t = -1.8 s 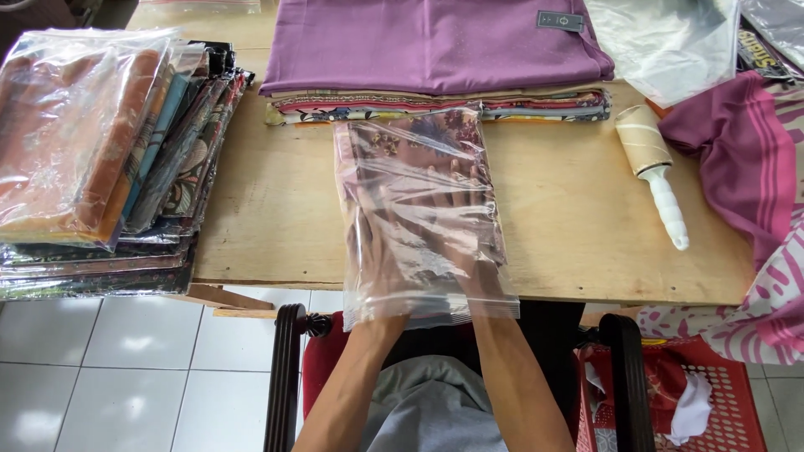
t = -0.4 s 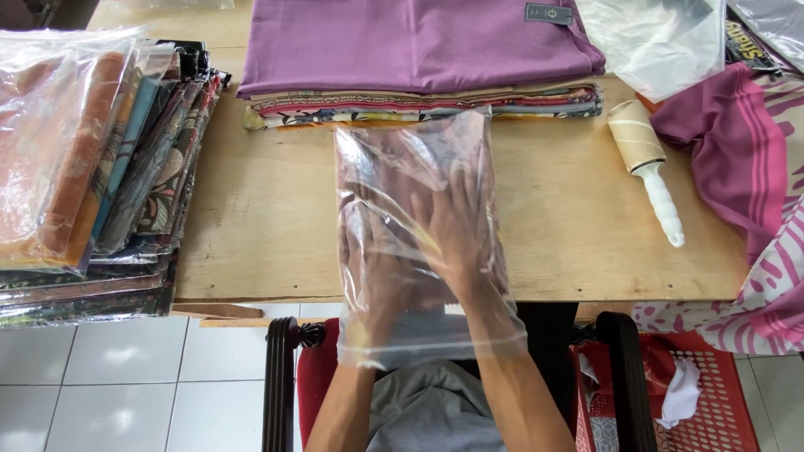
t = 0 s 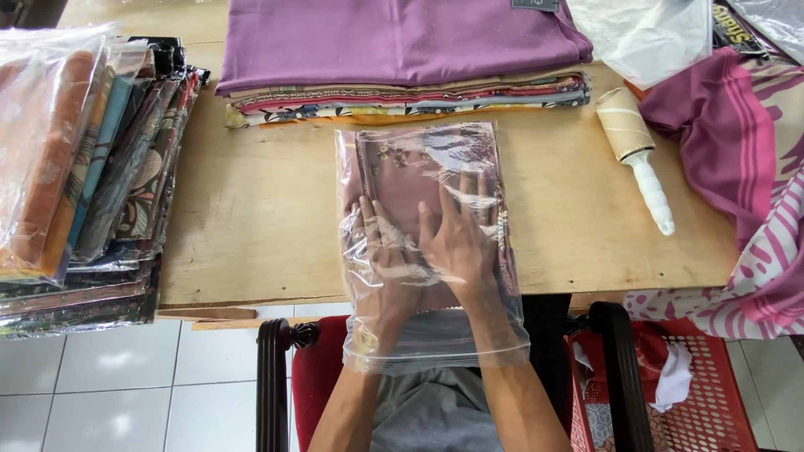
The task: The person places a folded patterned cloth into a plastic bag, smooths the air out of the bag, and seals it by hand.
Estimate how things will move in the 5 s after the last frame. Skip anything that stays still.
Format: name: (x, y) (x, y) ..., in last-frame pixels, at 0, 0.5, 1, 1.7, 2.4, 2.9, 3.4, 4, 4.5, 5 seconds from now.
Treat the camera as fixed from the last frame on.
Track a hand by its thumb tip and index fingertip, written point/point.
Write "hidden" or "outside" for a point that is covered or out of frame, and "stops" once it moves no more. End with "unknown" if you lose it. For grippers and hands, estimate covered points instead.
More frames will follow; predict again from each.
clear plastic zip bag: (428, 246) (433, 248) (429, 253) (419, 249) (420, 246) (421, 245) (421, 245) (416, 244) (437, 229) (438, 225)
folded mauve floral cloth: (427, 221) (431, 222) (428, 224) (418, 220) (417, 220) (419, 218) (419, 217) (415, 218) (434, 206) (436, 203)
left hand: (411, 236)/(380, 208) (418, 237)/(388, 213) (419, 252)/(387, 215) (395, 244)/(376, 203) (407, 239)/(412, 245) (399, 237)/(389, 202) (383, 320)/(404, 243) (366, 160)/(350, 147) (371, 123)/(344, 111) (415, 134)/(403, 105)
right hand: (421, 201)/(441, 173) (434, 218)/(464, 186) (420, 247)/(451, 211) (419, 238)/(448, 204) (421, 222)/(442, 180) (431, 232)/(439, 202) (471, 439)/(435, 420) (440, 151)/(460, 128) (497, 124)/(505, 96) (432, 123)/(447, 90)

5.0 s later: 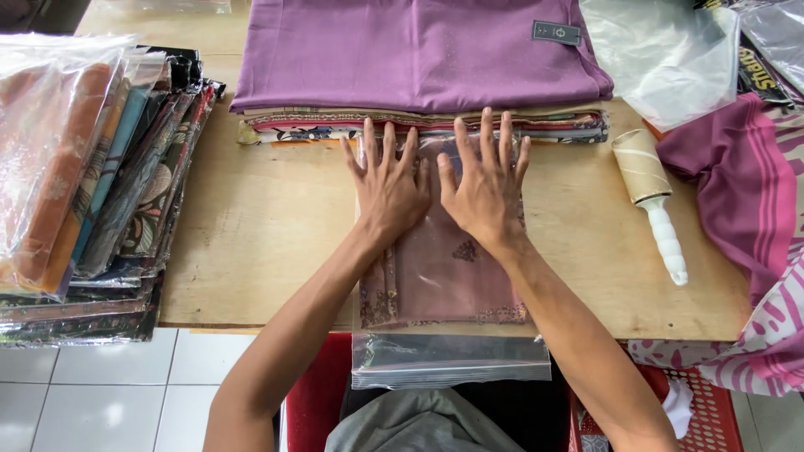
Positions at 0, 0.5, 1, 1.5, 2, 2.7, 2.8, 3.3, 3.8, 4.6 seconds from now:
left hand: (426, 164)/(415, 133) (433, 178)/(425, 135) (432, 180)/(424, 141) (432, 178)/(411, 137) (419, 180)/(396, 141) (439, 183)/(428, 141) (440, 185)/(429, 142) (439, 189)/(428, 150) (439, 188)/(419, 149) (436, 226)/(416, 186)
right hand: (444, 156)/(461, 123) (441, 163)/(462, 128) (440, 166)/(461, 132) (446, 168)/(463, 132) (454, 181)/(467, 142) (447, 180)/(459, 137) (446, 181)/(458, 139) (448, 184)/(455, 147) (450, 180)/(459, 146) (453, 227)/(465, 188)

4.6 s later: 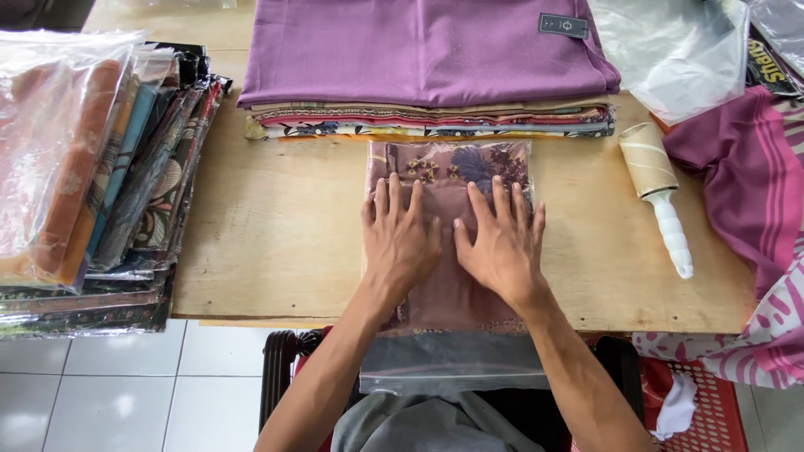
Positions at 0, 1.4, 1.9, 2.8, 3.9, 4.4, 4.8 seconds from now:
left hand: (442, 220)/(421, 181) (441, 171)/(418, 134) (439, 170)/(409, 131) (430, 240)/(407, 196) (443, 189)/(437, 138) (440, 191)/(438, 145) (441, 190)/(437, 147)
right hand: (458, 221)/(470, 183) (454, 176)/(466, 141) (452, 177)/(483, 140) (463, 245)/(480, 208) (448, 188)/(460, 143) (450, 189)/(466, 143) (449, 192)/(473, 147)

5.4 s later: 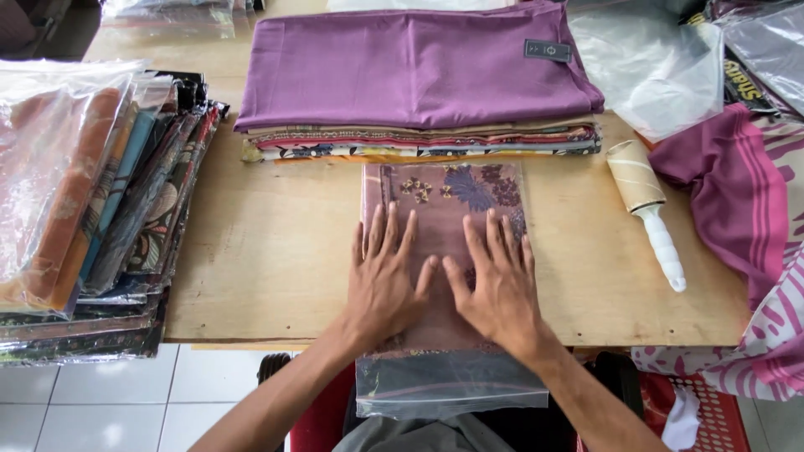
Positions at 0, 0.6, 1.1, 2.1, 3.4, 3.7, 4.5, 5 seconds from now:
left hand: (434, 258)/(414, 207) (419, 290)/(414, 247) (361, 357)/(402, 329) (379, 444)/(405, 379) (358, 383)/(358, 379) (348, 372)/(359, 372) (353, 375)/(363, 378) (362, 375)/(370, 380)
right hand: (446, 257)/(466, 216) (471, 290)/(469, 257) (509, 392)/(510, 339) (516, 389)/(514, 377) (561, 393)/(561, 382) (562, 392)/(559, 383) (561, 401)/(562, 383) (560, 401)/(562, 387)

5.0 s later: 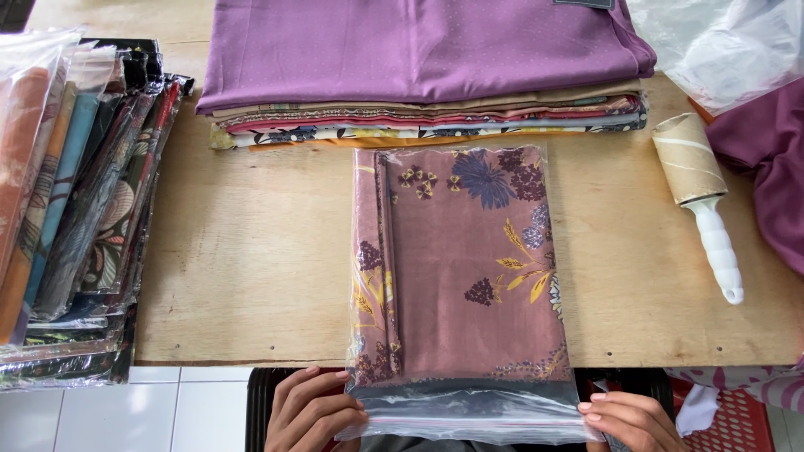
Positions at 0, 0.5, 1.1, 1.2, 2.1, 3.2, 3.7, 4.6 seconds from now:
left hand: (356, 417)/(367, 417) (361, 423)/(372, 417) (369, 429)/(385, 418) (373, 421)/(383, 420) (381, 419)/(388, 420) (394, 406)/(397, 422) (410, 414)/(405, 422) (413, 415)/(411, 424)
right hand: (585, 428)/(588, 414) (585, 434)/(588, 414) (577, 427)/(576, 413) (575, 429)/(575, 412) (575, 436)/(570, 416) (561, 434)/(555, 418) (556, 427)/(552, 417) (541, 428)/(535, 421)

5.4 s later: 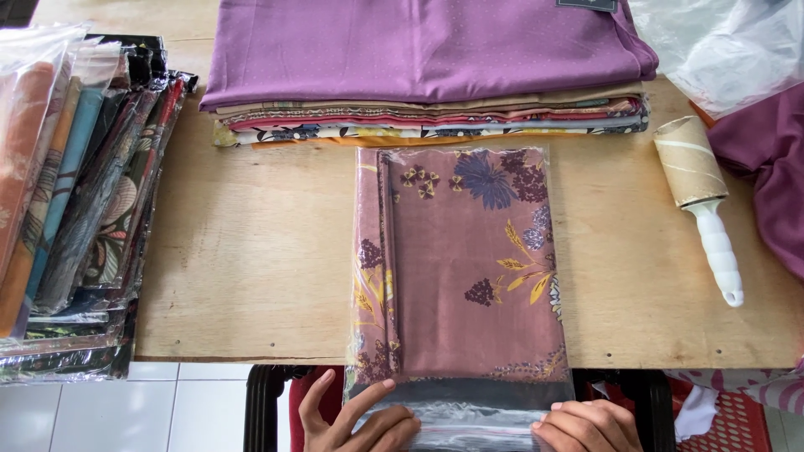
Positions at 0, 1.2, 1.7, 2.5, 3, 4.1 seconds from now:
left hand: (414, 413)/(413, 422) (418, 415)/(423, 424) (427, 414)/(432, 426) (441, 415)/(442, 430) (446, 414)/(446, 430) (460, 416)/(459, 433)
right hand: (544, 427)/(531, 422) (520, 427)/(513, 421) (511, 428)/(509, 425) (502, 422)/(501, 421) (498, 418)/(495, 421) (477, 426)/(474, 424)

